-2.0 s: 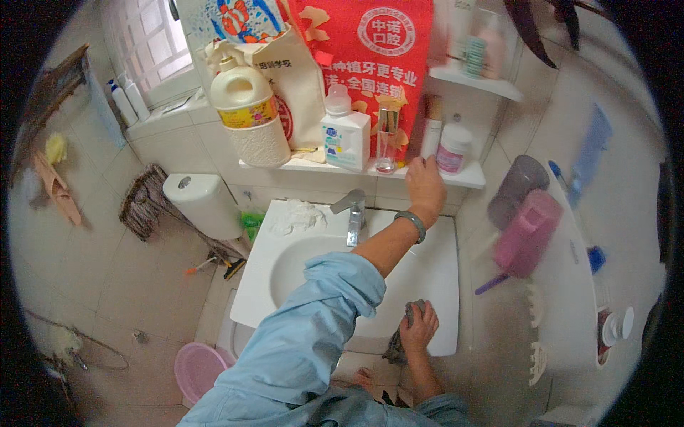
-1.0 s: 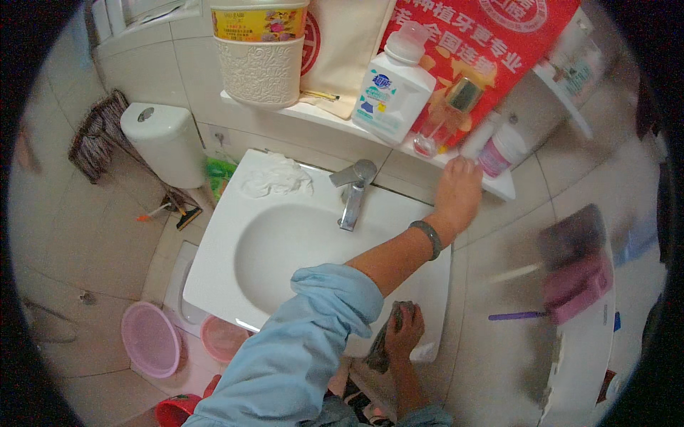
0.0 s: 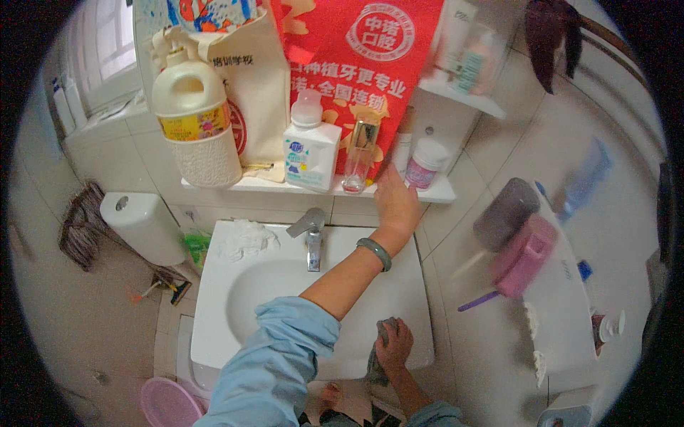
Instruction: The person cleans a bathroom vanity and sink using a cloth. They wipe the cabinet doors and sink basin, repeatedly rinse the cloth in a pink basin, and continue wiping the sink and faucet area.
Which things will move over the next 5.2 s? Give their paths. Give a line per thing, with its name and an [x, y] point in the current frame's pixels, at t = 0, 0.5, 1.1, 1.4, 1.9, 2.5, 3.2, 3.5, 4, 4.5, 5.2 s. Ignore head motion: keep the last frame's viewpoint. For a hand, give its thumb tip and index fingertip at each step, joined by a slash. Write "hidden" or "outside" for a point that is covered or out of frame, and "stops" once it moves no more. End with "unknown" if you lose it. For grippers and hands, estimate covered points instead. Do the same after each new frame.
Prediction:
left hand: [411, 186]/[390, 164] [398, 173]/[384, 165] [390, 169]/[386, 165] [396, 176]/[391, 164] [402, 229]/[398, 201] [245, 364]/[236, 346] [250, 366]/[235, 345] stops

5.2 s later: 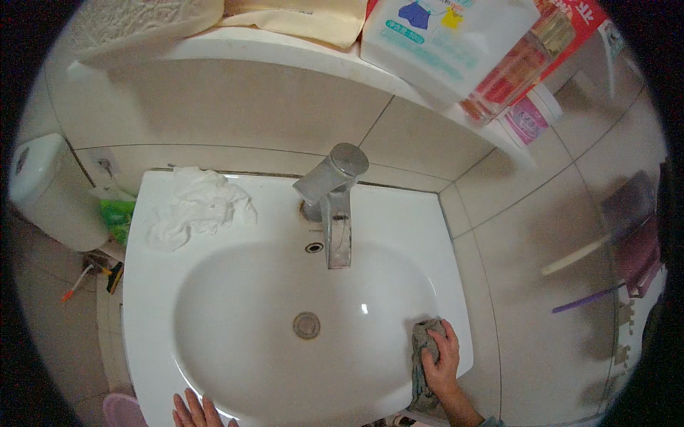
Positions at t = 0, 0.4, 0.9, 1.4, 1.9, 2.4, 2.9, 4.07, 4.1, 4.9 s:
gray cleaning cloth: [423, 358] [403, 375] [228, 398] [274, 379] [330, 383] [373, 382] [197, 381] [287, 415] [293, 413] [352, 362]
crumpled white wipe: [201, 207] [201, 207] [201, 207] [201, 207] [201, 207] [201, 207] [201, 207] [201, 207] [201, 207] [208, 223]
left hand: [237, 417]/[205, 391] [235, 418]/[208, 392] [193, 411]/[161, 400] [190, 403]/[161, 390] [237, 365]/[216, 351] unknown
right hand: [425, 352]/[431, 332] [405, 372]/[413, 349] [199, 358]/[191, 336] [275, 364]/[268, 344] [337, 367]/[331, 348] [382, 359]/[380, 340] [230, 401]/[200, 383] outside outside [361, 368]/[352, 347]

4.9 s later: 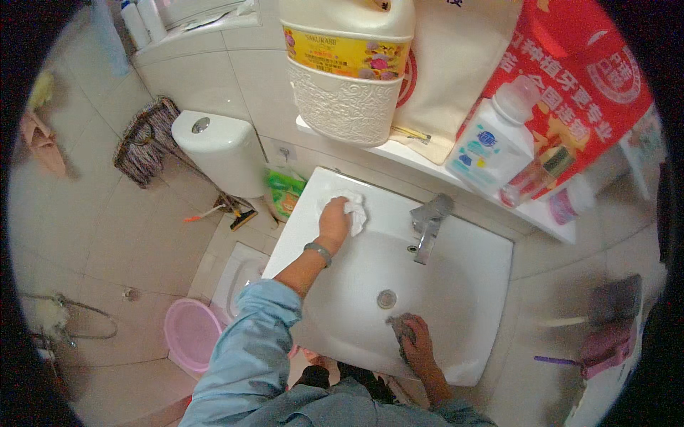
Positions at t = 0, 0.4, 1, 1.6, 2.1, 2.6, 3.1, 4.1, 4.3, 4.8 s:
gray cleaning cloth: [401, 331] [376, 225] [313, 189] [342, 223] [330, 220] [332, 232] [382, 218] [317, 224] [305, 247] [458, 269]
crumpled white wipe: [351, 211] [270, 277] [273, 286] stops
left hand: [346, 214]/[345, 204] [274, 292]/[271, 274] [299, 304]/[283, 286] [293, 304]/[280, 288] [293, 303]/[280, 286] [289, 306]/[281, 288] [288, 304]/[280, 287] [284, 303]/[277, 287] stops
right hand: [404, 338]/[406, 321] [379, 224]/[392, 206] [312, 198]/[312, 178] [346, 216]/[340, 200] [339, 223]/[332, 209] [297, 214]/[288, 205] [393, 206]/[393, 190] [321, 229]/[316, 216] [321, 254]/[309, 239] [462, 269]/[470, 253]

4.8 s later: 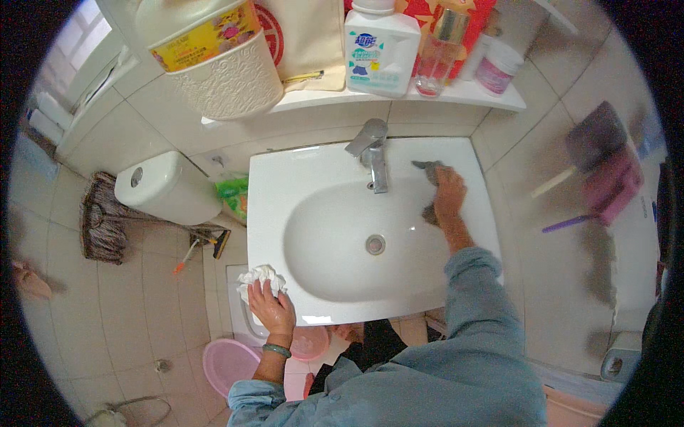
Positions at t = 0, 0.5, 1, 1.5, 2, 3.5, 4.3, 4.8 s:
gray cleaning cloth: [432, 187] [361, 204] [334, 181] [379, 213] [345, 204] [402, 278] [336, 286] [295, 218]
right hand: [436, 185]/[435, 167] [372, 189]/[376, 170] [338, 190]/[333, 177] [376, 206]/[392, 194] [353, 196]/[366, 184] [396, 280]/[395, 272] [343, 297]/[332, 284] [292, 222]/[302, 209]

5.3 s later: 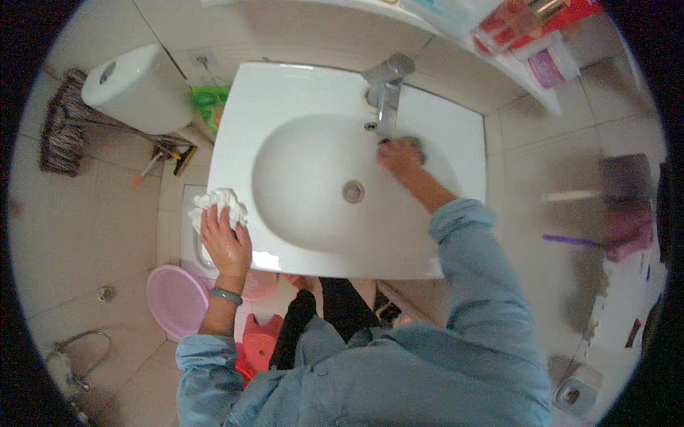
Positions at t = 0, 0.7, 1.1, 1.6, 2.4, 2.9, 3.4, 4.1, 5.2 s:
gray cleaning cloth: [408, 148] [397, 229] [429, 184] [438, 188] [428, 201] [340, 159] [384, 161] [401, 243] [298, 249]
right hand: [391, 165]/[383, 160] [390, 228]/[387, 215] [433, 189]/[428, 180] [437, 191]/[434, 185] [431, 192]/[431, 180] [345, 156]/[350, 140] [387, 148]/[403, 146] [386, 246]/[380, 233] [305, 262]/[294, 233]

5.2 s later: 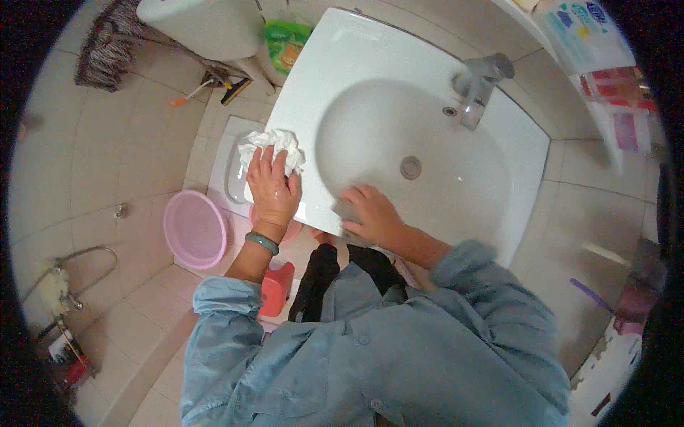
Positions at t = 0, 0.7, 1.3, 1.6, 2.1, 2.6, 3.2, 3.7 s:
gray cleaning cloth: [346, 211] [354, 131] [331, 94] [406, 63] [309, 120] [515, 163] [496, 215] [364, 214]
crumpled white wipe: [271, 151] [270, 154] [269, 154] [274, 155] [268, 150] [341, 29] [363, 36] [363, 36]
left hand: [290, 174]/[282, 151] [289, 177]/[281, 156] [289, 178]/[281, 156] [292, 179]/[285, 157] [273, 172]/[271, 153] [334, 43]/[324, 26] [344, 100]/[329, 61] [281, 229]/[258, 198]
right hand: [349, 226]/[346, 195] [346, 131]/[358, 103] [345, 99]/[346, 71] [411, 61]/[424, 46] [319, 125]/[309, 101] [508, 170]/[525, 155] [489, 224]/[510, 213] [368, 235]/[379, 208]

